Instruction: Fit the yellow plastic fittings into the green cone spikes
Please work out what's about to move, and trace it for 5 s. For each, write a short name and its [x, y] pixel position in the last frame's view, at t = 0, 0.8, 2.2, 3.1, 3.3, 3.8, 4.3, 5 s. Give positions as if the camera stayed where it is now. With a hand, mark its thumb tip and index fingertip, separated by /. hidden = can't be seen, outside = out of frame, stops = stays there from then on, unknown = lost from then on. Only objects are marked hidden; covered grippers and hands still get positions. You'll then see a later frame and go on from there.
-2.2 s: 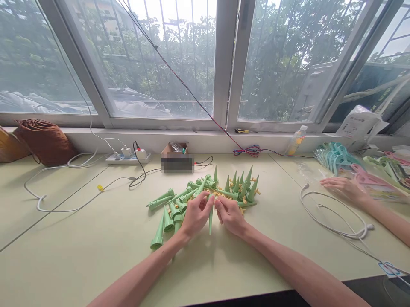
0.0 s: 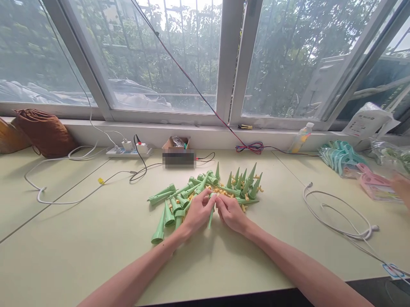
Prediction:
green plastic cone spike: [211, 212] [211, 213] [211, 212] [213, 212] [217, 211] [217, 210] [219, 208] [219, 204]
right hand: [216, 198]/[220, 211] [216, 199]/[220, 212] [216, 199]/[219, 211] [218, 197]/[220, 210] [219, 194]/[220, 208] [220, 192]/[222, 206] stops

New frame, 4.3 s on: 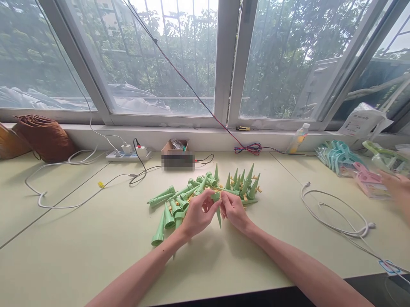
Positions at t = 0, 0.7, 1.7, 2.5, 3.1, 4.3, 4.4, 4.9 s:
left hand: [220, 203]/[217, 198] [219, 204]/[219, 203] [218, 195]/[213, 196] [217, 194]/[212, 194] [216, 194]/[212, 195] [222, 199]/[218, 202] [221, 199]/[217, 202] [219, 195]/[216, 200]
right hand: [221, 192]/[224, 207] [221, 192]/[224, 208] [219, 195]/[217, 198] [219, 195]/[216, 198] [219, 195]/[220, 207] [219, 196]/[222, 213] stops

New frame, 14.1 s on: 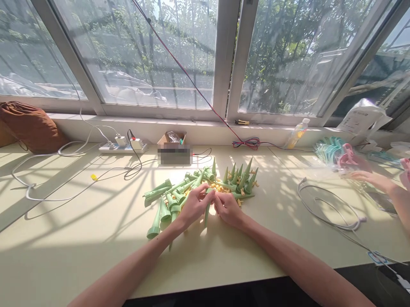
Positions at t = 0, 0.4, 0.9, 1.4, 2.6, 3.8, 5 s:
green plastic cone spike: [208, 207] [207, 206] [206, 205] [206, 207] [207, 206] [209, 199] [208, 197]
left hand: [216, 193]/[212, 198] [216, 194]/[212, 199] [216, 192]/[212, 198] [217, 194]/[212, 199] [217, 194]/[213, 197] [212, 186]/[207, 192] [211, 186]/[208, 194]
right hand: [212, 195]/[217, 210] [212, 196]/[216, 209] [211, 195]/[216, 209] [211, 195]/[217, 210] [212, 193]/[214, 207] [212, 196]/[213, 192] [214, 193]/[214, 188]

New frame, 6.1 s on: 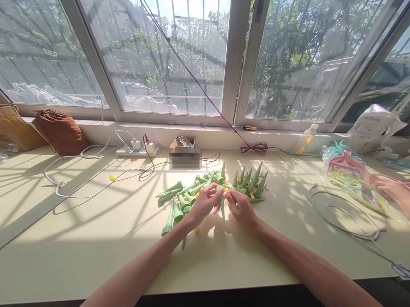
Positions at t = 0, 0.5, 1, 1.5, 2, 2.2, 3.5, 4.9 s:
left hand: [225, 189]/[222, 197] [227, 193]/[224, 193] [222, 186]/[215, 194] [222, 187]/[222, 195] [229, 196]/[227, 195] [229, 197]/[228, 197] [227, 190]/[224, 196] [225, 188]/[220, 195]
right hand: [227, 194]/[229, 205] [228, 193]/[229, 202] [224, 196]/[223, 194] [227, 195]/[228, 200] [230, 191]/[236, 205] [230, 191]/[236, 204] [227, 194]/[230, 204] [226, 195]/[228, 198]

